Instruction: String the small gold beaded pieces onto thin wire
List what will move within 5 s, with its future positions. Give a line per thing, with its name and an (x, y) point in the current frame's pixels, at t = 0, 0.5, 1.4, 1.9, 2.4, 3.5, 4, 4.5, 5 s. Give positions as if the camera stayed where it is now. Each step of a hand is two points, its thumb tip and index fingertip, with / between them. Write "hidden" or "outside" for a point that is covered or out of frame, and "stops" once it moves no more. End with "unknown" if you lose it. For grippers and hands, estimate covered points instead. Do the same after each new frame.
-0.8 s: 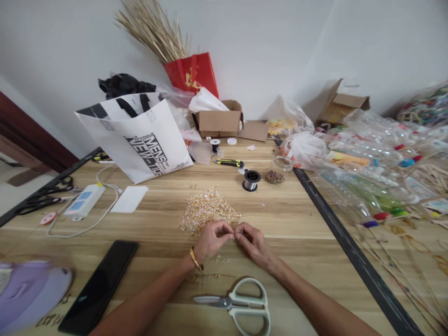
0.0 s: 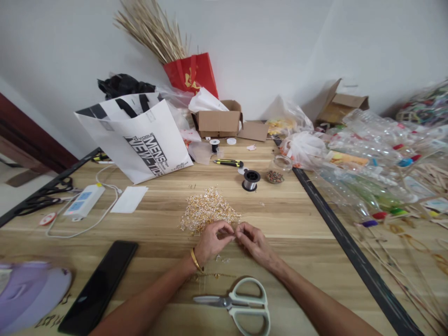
left hand: (235, 237)/(235, 236) (234, 233)/(233, 237) (229, 224)/(227, 229) (232, 227)/(229, 232) (235, 229)/(231, 234) (240, 238)/(235, 238) (240, 239)/(234, 243) stops

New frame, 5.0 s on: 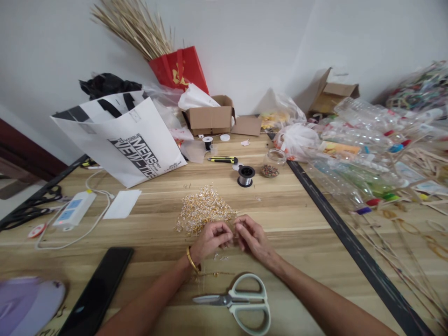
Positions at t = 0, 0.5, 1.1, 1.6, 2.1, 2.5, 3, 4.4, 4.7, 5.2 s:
left hand: (236, 236)/(232, 240) (233, 230)/(230, 233) (232, 228)/(229, 233) (231, 228)/(229, 233) (230, 226)/(228, 232) (231, 228)/(229, 232) (231, 227)/(229, 232) (227, 223)/(226, 227) (228, 223)/(226, 228) (229, 226)/(227, 232)
right hand: (238, 226)/(236, 228) (234, 235)/(230, 228) (234, 233)/(231, 237) (234, 234)/(231, 236) (233, 235)/(232, 239) (233, 235)/(231, 239) (234, 233)/(232, 236) stops

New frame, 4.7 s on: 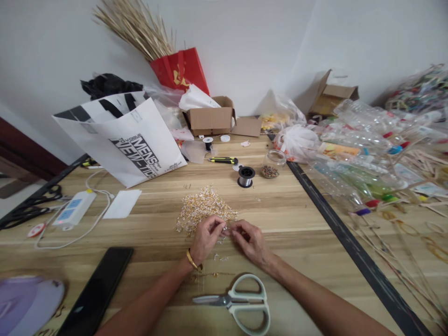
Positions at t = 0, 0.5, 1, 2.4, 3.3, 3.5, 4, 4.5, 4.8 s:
left hand: (228, 223)/(226, 228) (229, 226)/(227, 232) (229, 228)/(228, 233) (229, 227)/(228, 232) (230, 226)/(228, 232) (228, 224)/(228, 231) (231, 231)/(231, 235) (231, 231)/(230, 235) (227, 233)/(227, 235)

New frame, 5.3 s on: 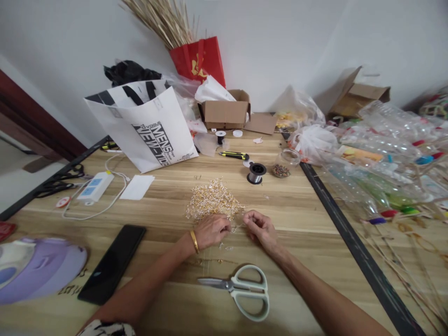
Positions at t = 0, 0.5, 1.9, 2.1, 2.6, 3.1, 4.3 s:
thin wire strung with small gold beads: (235, 228) (233, 229) (233, 236) (234, 235) (232, 234) (232, 235) (225, 230)
left hand: (227, 231)/(227, 234) (228, 231)/(226, 231) (230, 248)/(230, 252) (230, 246)/(231, 250) (234, 236)/(232, 233) (230, 235)/(232, 235) (224, 225)/(221, 223)
right hand: (245, 219)/(245, 224) (245, 218)/(246, 224) (237, 230)/(238, 235) stops

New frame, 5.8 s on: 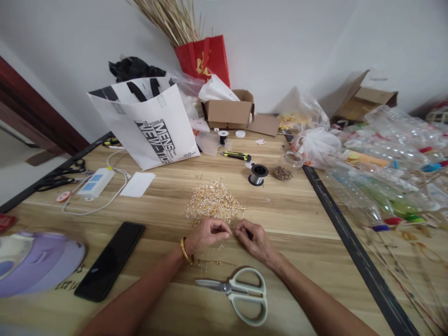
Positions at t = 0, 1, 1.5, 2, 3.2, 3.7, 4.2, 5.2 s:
left hand: (231, 237)/(232, 237) (229, 235)/(231, 236) (225, 234)/(231, 234) (227, 234)/(227, 239) (233, 228)/(234, 227) stops

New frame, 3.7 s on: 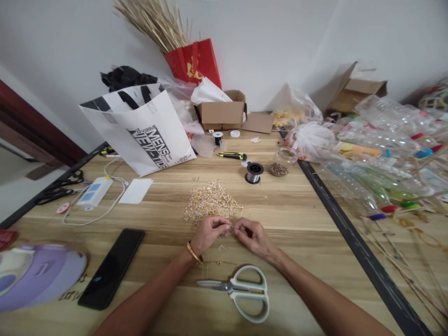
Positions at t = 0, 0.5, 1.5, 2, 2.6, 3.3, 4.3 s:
left hand: (231, 227)/(232, 227) (233, 228)/(232, 228) (232, 229)/(233, 229) (234, 231)/(234, 229) (233, 228)/(233, 231) (234, 227)/(234, 231) (241, 232)/(238, 224)

